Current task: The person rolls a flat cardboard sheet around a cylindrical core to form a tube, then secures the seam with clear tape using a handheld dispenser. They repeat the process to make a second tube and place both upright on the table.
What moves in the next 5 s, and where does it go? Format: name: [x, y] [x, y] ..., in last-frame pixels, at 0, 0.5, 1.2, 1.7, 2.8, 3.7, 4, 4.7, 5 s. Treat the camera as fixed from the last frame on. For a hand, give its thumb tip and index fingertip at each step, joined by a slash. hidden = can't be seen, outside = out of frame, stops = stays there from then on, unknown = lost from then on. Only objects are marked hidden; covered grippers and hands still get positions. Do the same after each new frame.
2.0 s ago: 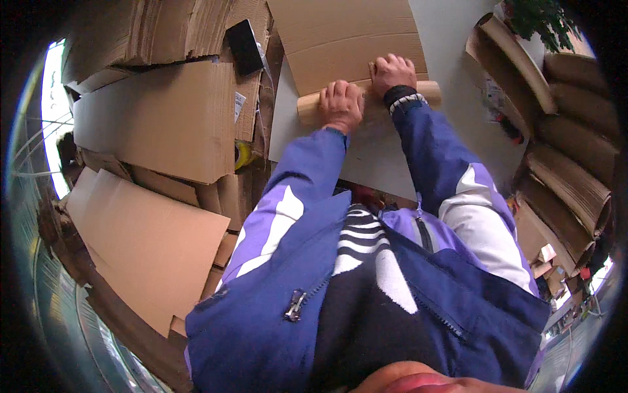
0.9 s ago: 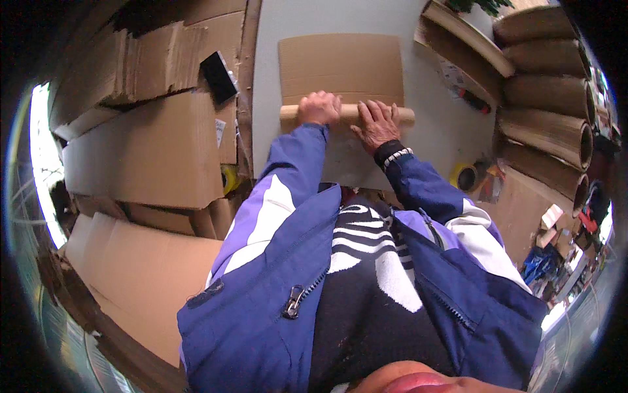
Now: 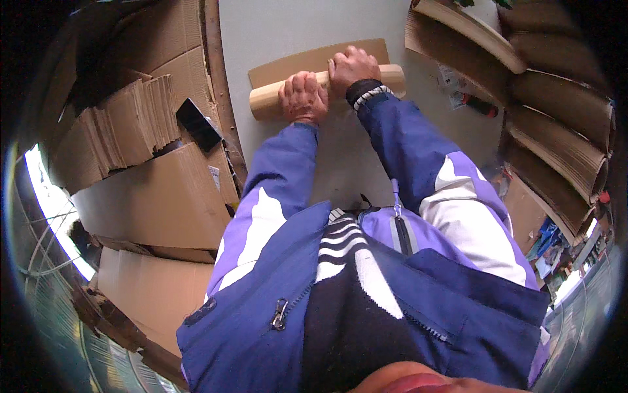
long corrugated cardboard sheet: [326, 77] [320, 64] [318, 47] [329, 50] [213, 117] [267, 29] [300, 29] [328, 54] [342, 59]
short corrugated cardboard sheet: [463, 47] [463, 47] [463, 47] [463, 47] [463, 47] [463, 47] [463, 47] [461, 45] [453, 61]
left hand: [323, 81]/[315, 76] [320, 50]/[314, 54] [337, 47]/[332, 34] [340, 70]/[343, 36] [247, 101]/[242, 78] [295, 123]/[275, 103] [287, 129]/[288, 119] [304, 183]/[311, 175] [321, 169]/[324, 160]
right hand: [330, 57]/[338, 58] [330, 49]/[338, 52] [342, 23]/[347, 25] [444, 34]/[445, 27] [290, 148]/[281, 96] [327, 99]/[320, 91] [329, 124]/[324, 115] [456, 67]/[457, 54] [449, 94]/[444, 81]

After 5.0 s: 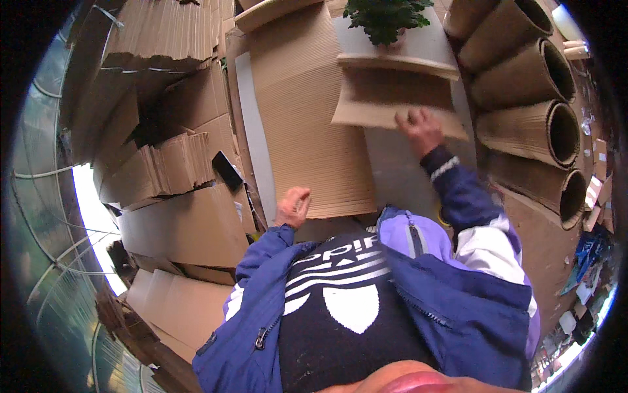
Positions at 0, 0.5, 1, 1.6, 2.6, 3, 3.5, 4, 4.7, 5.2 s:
long corrugated cardboard sheet: [309, 118] [302, 75] stops
short corrugated cardboard sheet: [397, 96] [315, 151] [316, 145] [329, 160] [318, 168] [318, 170] [319, 150] [327, 152] [329, 144] [331, 144]
left hand: [308, 200]/[309, 193] [309, 162]/[301, 145] [308, 125]/[295, 111] [315, 122]/[304, 96] [301, 137]/[301, 106] [299, 139]/[299, 106] [312, 128]/[301, 109] [323, 116]/[308, 97] [312, 93]/[311, 92] [315, 93]/[313, 91]
right hand: [408, 126]/[399, 116] [334, 188]/[327, 182] [340, 195]/[327, 189] [337, 197]/[328, 190] [334, 217]/[322, 209] [334, 219]/[322, 211] [336, 219]/[323, 211] [336, 225]/[325, 213] stops

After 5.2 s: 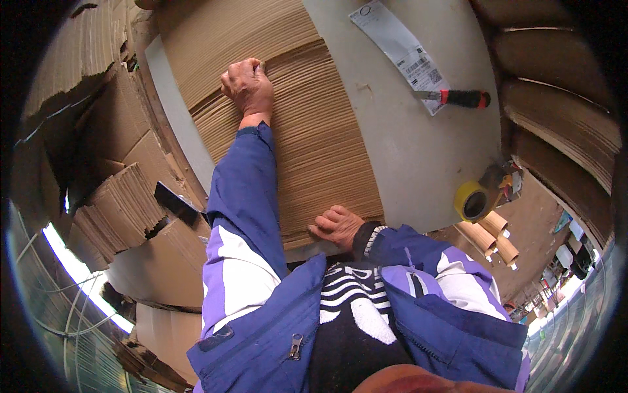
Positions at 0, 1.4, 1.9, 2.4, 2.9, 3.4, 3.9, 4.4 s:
short corrugated cardboard sheet: [302, 142] [288, 146] [291, 155] [299, 160] [299, 155] [281, 155] [286, 140] [284, 176]
leafy plant in wrapped pot: hidden outside outside outside outside [346, 173] [334, 168] [331, 165]
left hand: [262, 65]/[258, 62] [309, 162]/[295, 141] [315, 162]/[300, 139] [319, 167]/[305, 143] [320, 164]/[307, 140] [316, 160]/[305, 139] [292, 201]/[276, 183] [365, 231]/[365, 222]
right hand: [329, 240]/[312, 227] [331, 239]/[315, 232] outside outside outside [383, 180]/[372, 151] [375, 189]/[372, 132] [365, 177]/[365, 130]

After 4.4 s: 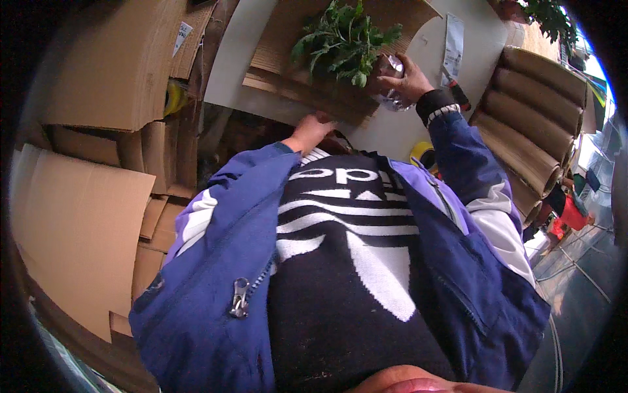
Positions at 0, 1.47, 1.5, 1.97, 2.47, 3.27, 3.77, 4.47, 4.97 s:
long corrugated cardboard sheet: [289, 95] [264, 59] [264, 58] [269, 61] [268, 63] [281, 87] [280, 88] [333, 96] [355, 81]
short corrugated cardboard sheet: [304, 34] [298, 18] [298, 18] [300, 17] [302, 15] [352, 14] [359, 15] [364, 13] [379, 2]
leafy plant in wrapped pot: [355, 54] [347, 58] [347, 58] [348, 58] [349, 60] [338, 64] [339, 60] [334, 61] [321, 29]
left hand: [332, 126]/[332, 121] [341, 84]/[347, 83] [345, 86]/[350, 85] [345, 81]/[345, 76] [344, 86]/[341, 78] [350, 78]/[357, 81] [355, 77]/[366, 83] [354, 52]/[342, 41] [383, 65]/[404, 43]
right hand: [378, 78]/[394, 56] [373, 82]/[392, 48] [373, 83]/[392, 48] [373, 82]/[392, 48] [374, 86]/[394, 52] [365, 94]/[382, 65] [361, 107]/[376, 68] [368, 87]/[372, 60] [372, 81]/[364, 52]

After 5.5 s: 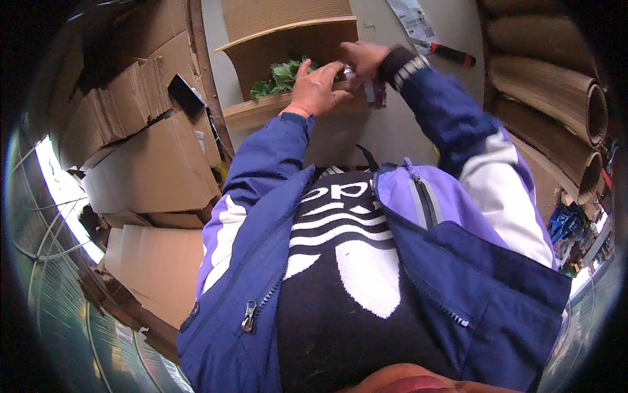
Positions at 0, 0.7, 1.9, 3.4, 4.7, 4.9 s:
long corrugated cardboard sheet: [270, 113] [309, 76] [305, 37] outside [309, 53] [301, 63]
short corrugated cardboard sheet: [289, 49] [289, 37] [255, 27] hidden hidden hidden
leafy plant in wrapped pot: [289, 79] [367, 50] hidden [364, 5] [396, 70] [395, 67]
left hand: [348, 95]/[342, 64] [309, 53]/[296, 66] [338, 47]/[343, 23] [325, 18]/outside [358, 106]/[358, 65] [356, 103]/[354, 60]
right hand: [354, 82]/[347, 48] [358, 85]/[343, 54] [360, 61]/[347, 14] [345, 3]/outside [374, 114]/[370, 64] [374, 108]/[370, 60]

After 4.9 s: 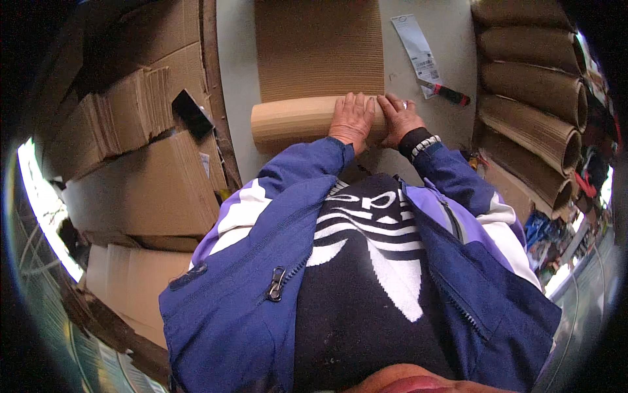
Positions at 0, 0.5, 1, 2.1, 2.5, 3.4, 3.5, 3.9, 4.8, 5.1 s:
long corrugated cardboard sheet: [316, 93] [325, 98] [323, 96] [313, 93] [320, 95] [322, 95] [320, 94] [323, 92] [326, 101] [324, 100]
leafy plant in wrapped pot: [403, 105] [392, 116] [399, 117] [403, 127] [398, 125] [398, 121] [400, 129] [399, 129] [399, 124] [400, 123]
red and black utility knife: [448, 93] [448, 93] [426, 87] [331, 96] [362, 96] [450, 101] [450, 101] [450, 101] [446, 93] [455, 97]
right hand: [380, 141]/[380, 97] [448, 99]/[451, 80] [437, 103]/[434, 88] [350, 95]/[322, 90] [375, 95]/[352, 92] [390, 85]/[393, 76] [376, 76]/[384, 72] [375, 70]/[377, 70] [444, 99]/[455, 86] [451, 108]/[458, 96]

